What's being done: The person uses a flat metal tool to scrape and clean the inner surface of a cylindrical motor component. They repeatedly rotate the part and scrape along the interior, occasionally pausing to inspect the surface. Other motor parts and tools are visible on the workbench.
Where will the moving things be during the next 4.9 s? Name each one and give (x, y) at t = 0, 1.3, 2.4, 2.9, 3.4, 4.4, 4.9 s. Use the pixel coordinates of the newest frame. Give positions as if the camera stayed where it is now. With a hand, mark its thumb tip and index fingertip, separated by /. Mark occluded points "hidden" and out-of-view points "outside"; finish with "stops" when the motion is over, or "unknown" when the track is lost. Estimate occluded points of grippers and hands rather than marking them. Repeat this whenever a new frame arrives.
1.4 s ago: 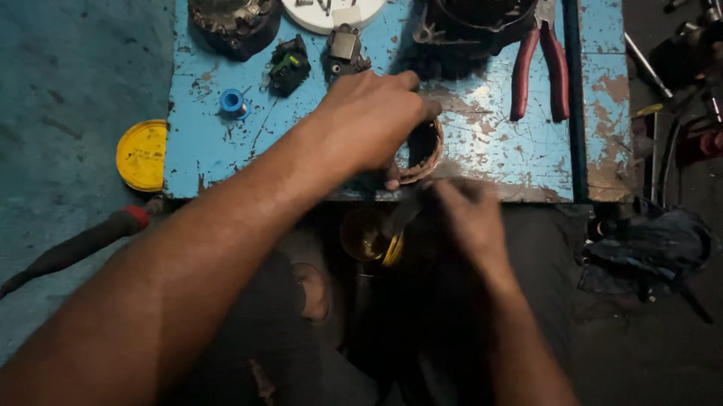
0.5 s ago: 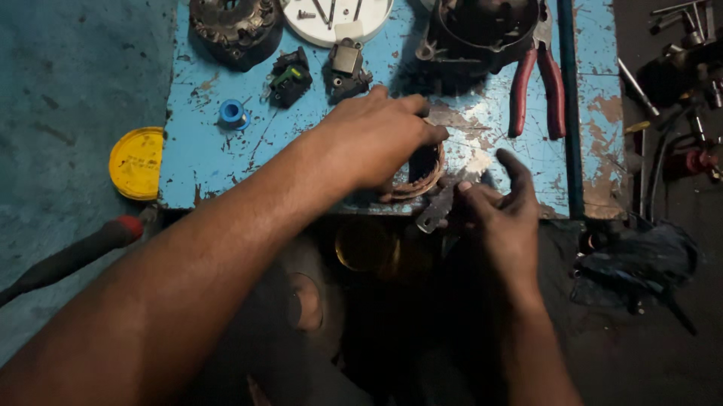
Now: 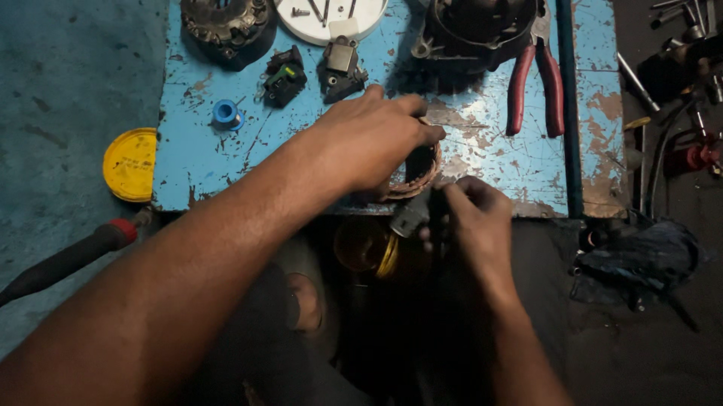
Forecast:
flat metal scraper blade: (419, 209) (415, 205) (419, 200) (411, 207) (432, 189) (442, 183) (432, 191)
left hand: (378, 188)/(445, 134) (382, 157)/(446, 146) (381, 176)/(449, 138) (388, 165)/(450, 138) (383, 163)/(453, 137) (383, 155)/(457, 138) (385, 183)/(458, 140)
right hand: (445, 185)/(435, 198) (446, 184)/(457, 186) (450, 179)/(452, 185) (448, 180)/(451, 187) (455, 177)/(447, 184) (458, 169)/(451, 179) (454, 176)/(449, 182)

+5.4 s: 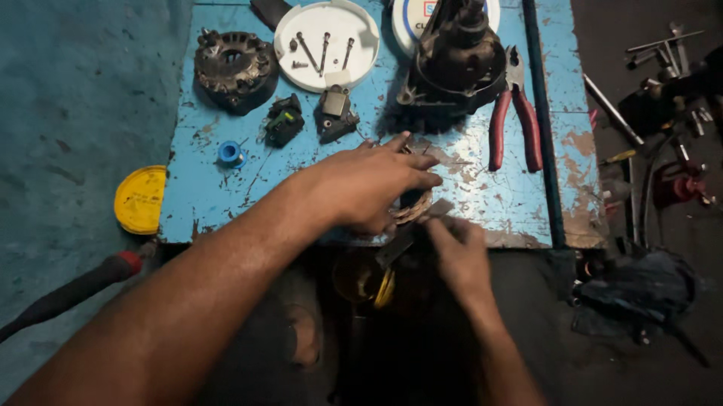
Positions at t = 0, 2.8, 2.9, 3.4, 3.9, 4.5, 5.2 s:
copper-wound stator ring: (403, 195) (395, 156) (393, 174) (387, 174) (379, 170) (384, 168) (385, 182)
flat metal scraper blade: (411, 235) (418, 169) (411, 185) (447, 202) (405, 215) (615, 237) (495, 184)
left hand: (379, 228)/(443, 177) (382, 133)/(386, 93) (381, 146)/(378, 107) (379, 193)/(326, 106) (393, 199)/(337, 120) (412, 153)/(359, 105) (383, 145)/(348, 115)
right hand: (437, 213)/(434, 216) (422, 176)/(411, 178) (440, 171)/(430, 172) (458, 194)/(461, 184) (430, 192)/(432, 195) (649, 220)/(642, 225) (507, 174)/(506, 168)

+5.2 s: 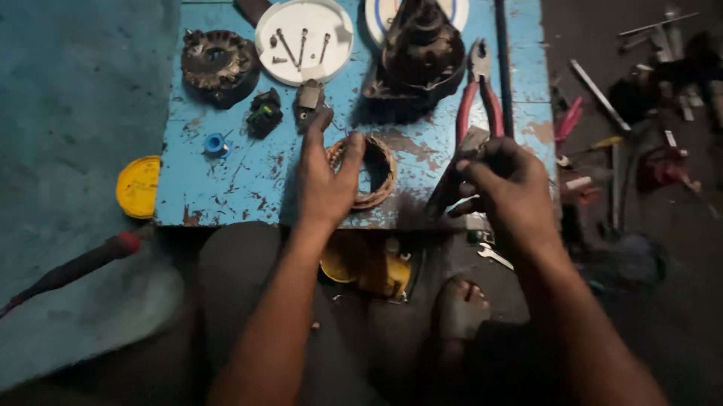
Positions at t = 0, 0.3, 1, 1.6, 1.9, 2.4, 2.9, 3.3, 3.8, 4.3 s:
copper-wound stator ring: (361, 173) (371, 170) (432, 151) (426, 148) (428, 146) (429, 146) (428, 163) stops
flat metal scraper blade: (454, 175) (402, 201) (468, 189) (448, 192) (451, 187) (453, 194) (454, 198) (425, 250) (451, 196) (451, 197)
left hand: (357, 140)/(328, 112) (364, 153)/(345, 117) (427, 138)/(420, 108) (430, 140)/(418, 103) (426, 138)/(417, 104) (428, 132)/(418, 100) (433, 135)/(426, 120) stops
right hand: (463, 166)/(464, 161) (414, 191)/(413, 194) (481, 178)/(486, 180) (459, 178)/(460, 184) (459, 180)/(457, 183) (468, 182)/(473, 194) (466, 180)/(458, 195) (439, 236)/(445, 232) (466, 179)/(456, 196) (461, 186)/(462, 199)

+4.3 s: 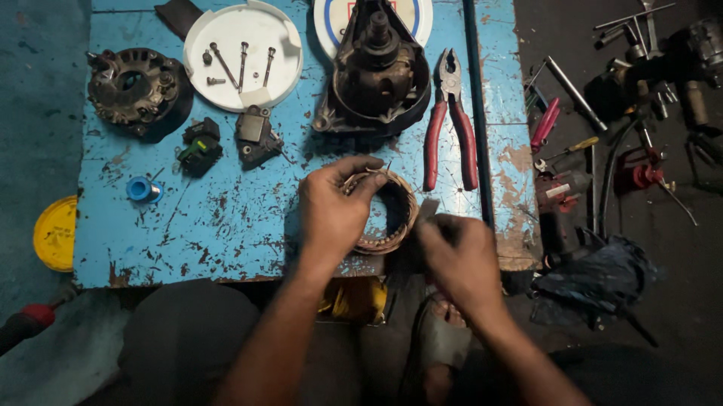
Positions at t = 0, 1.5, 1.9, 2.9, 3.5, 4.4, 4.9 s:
copper-wound stator ring: (378, 212) (387, 209) (385, 208) (389, 210) stops
flat metal scraper blade: (413, 242) (433, 214) (428, 222) (430, 223) (440, 238) (440, 237) (434, 219)
left hand: (383, 178)/(379, 164) (376, 183)/(325, 138) (374, 182)/(322, 136) (378, 184)/(336, 138) (365, 200)/(368, 162) (368, 188)/(364, 157) (366, 202)/(371, 163)
right hand: (424, 232)/(427, 242) (431, 234)/(443, 185) (420, 266)/(441, 198) (428, 255)/(442, 188) (434, 270)/(451, 211) (430, 266)/(453, 212) (427, 251)/(442, 193)

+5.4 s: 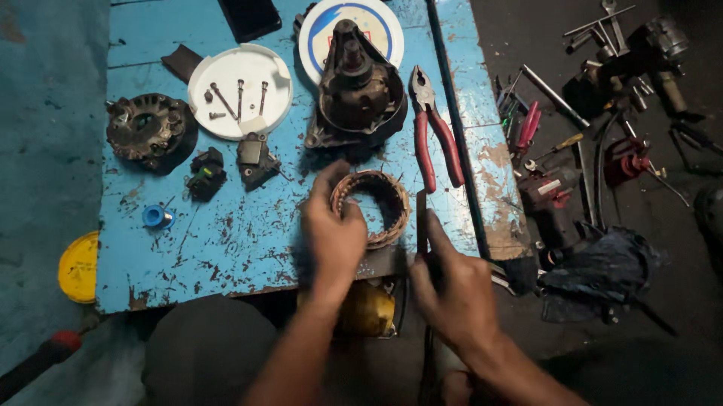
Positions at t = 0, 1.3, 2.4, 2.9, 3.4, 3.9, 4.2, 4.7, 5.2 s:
flat metal scraper blade: (423, 235) (415, 235) (413, 225) (428, 218) (413, 198) (424, 233) (418, 232) (431, 188) (420, 222)
left hand: (350, 208)/(343, 168) (357, 220)/(341, 171) (358, 214)/(349, 166) (352, 201)/(351, 158) (356, 212)/(365, 167) (357, 206)/(324, 159) (358, 211)/(339, 162) (347, 203)/(354, 151) (347, 210)/(362, 165)
right hand: (418, 261)/(433, 210) (412, 269)/(424, 215) (415, 256)/(423, 201) (425, 246)/(439, 196) (442, 225)/(423, 171) (421, 265)/(429, 211) (412, 269)/(425, 217) (439, 214)/(438, 165) (419, 253)/(428, 206)

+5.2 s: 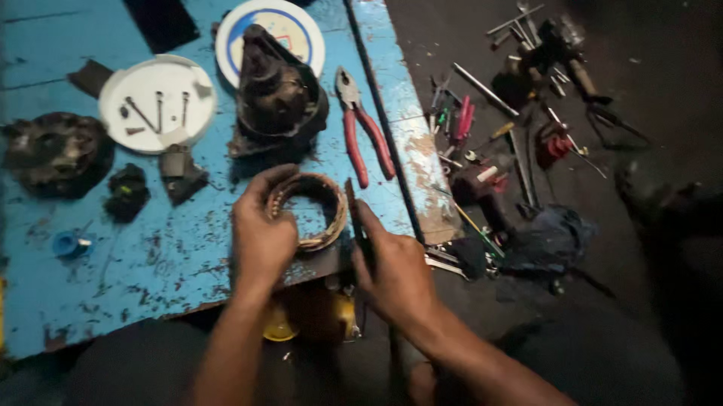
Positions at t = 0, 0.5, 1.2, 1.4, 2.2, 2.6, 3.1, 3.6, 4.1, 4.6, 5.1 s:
flat metal scraper blade: (357, 221) (368, 232) (414, 215) (441, 230) (361, 227) (354, 229) (340, 258) (359, 242) (356, 248) (363, 222) (353, 233)
left hand: (285, 218)/(294, 171) (311, 202)/(301, 174) (287, 208)/(291, 184) (279, 209)/(285, 181) (283, 196)/(285, 174) stops
right hand: (359, 252)/(363, 204) (369, 251)/(374, 203) (417, 243)/(431, 196) (438, 253)/(458, 207) (355, 249)/(365, 224) (356, 233)/(361, 254) (343, 255)/(344, 273) (358, 244)/(358, 266) (363, 236)/(366, 257) (362, 226)/(359, 249) (357, 224)/(355, 244)

